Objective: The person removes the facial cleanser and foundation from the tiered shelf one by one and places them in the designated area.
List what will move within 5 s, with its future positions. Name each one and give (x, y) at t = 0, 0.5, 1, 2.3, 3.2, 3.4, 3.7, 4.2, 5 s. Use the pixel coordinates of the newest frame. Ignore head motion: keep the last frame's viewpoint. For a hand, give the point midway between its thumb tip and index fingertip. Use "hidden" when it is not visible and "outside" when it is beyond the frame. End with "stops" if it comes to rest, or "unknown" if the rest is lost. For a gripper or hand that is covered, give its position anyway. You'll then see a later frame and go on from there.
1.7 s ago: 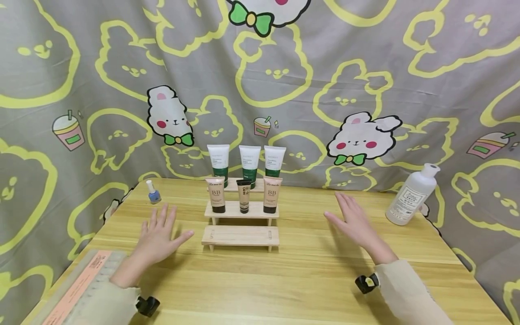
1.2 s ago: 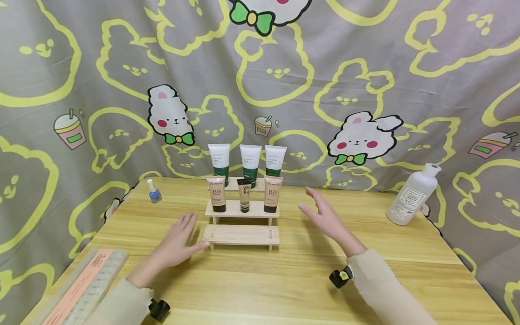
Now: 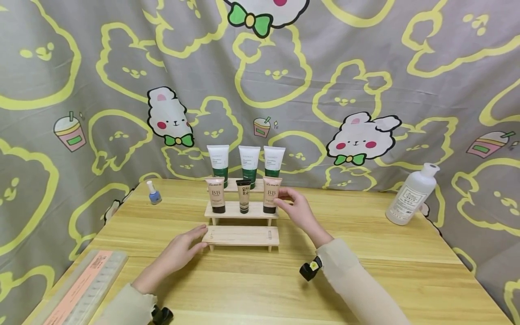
pink BB cream tube: (271, 195) (272, 196) (280, 196) (300, 216) stops
right hand: (275, 196) (275, 198) (283, 200) (304, 216) (307, 219) (306, 220) (308, 218) (307, 198) (257, 189)

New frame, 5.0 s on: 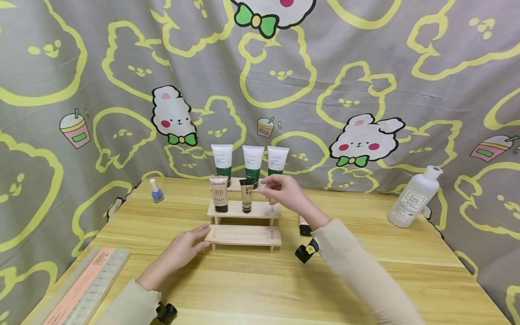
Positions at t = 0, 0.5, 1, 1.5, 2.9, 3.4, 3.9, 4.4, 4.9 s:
slim beige and black foundation tube: (247, 196) (247, 196) (247, 197) (247, 196) (311, 204) (326, 215) (330, 221) stops
right hand: (261, 189) (252, 193) (248, 196) (248, 197) (314, 207) (329, 215) (332, 219) stops

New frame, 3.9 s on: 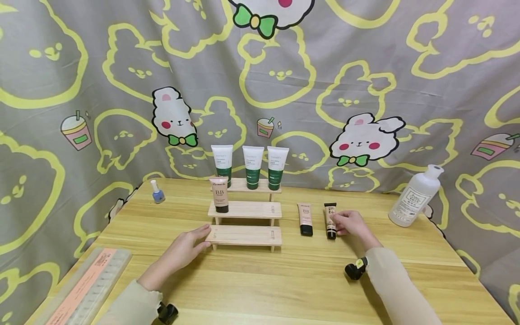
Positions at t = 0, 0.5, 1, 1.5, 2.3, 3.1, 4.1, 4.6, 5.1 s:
right hand: (333, 218) (332, 219) (332, 220) (332, 219) (336, 219) (318, 198) (241, 194) (224, 193) (221, 194)

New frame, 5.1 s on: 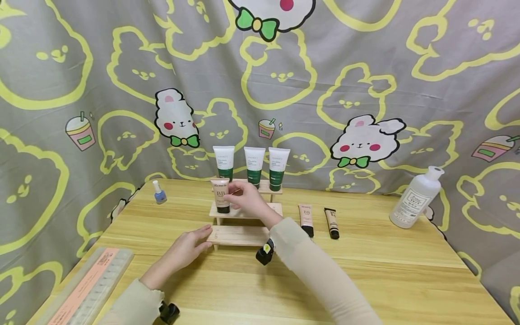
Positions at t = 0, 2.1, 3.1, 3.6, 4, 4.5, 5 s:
pink BB cream tube: (222, 195) (325, 201) (366, 222) (366, 226) stops
right hand: (223, 195) (329, 201) (371, 221) (372, 224) stops

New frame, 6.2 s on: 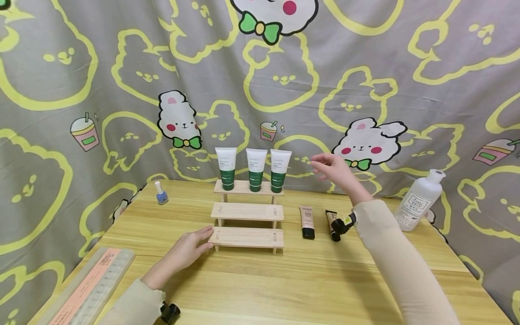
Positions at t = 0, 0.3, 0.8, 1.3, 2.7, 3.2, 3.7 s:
white and green cleanser tube: (279, 171) (279, 171) (279, 171) (280, 171) (307, 197) (312, 239) (313, 280)
right hand: (312, 162) (295, 156) (288, 152) (289, 153) (321, 176) (323, 218) (321, 253)

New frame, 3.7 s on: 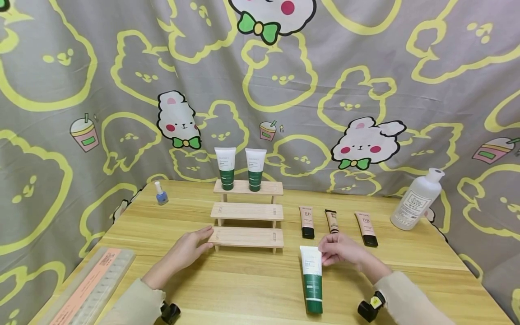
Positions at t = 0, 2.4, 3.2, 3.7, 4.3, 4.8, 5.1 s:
white and green cleanser tube: (313, 279) (316, 290) stops
right hand: (320, 253) (320, 242) (290, 180) (270, 157) (262, 151) (263, 152) (266, 155)

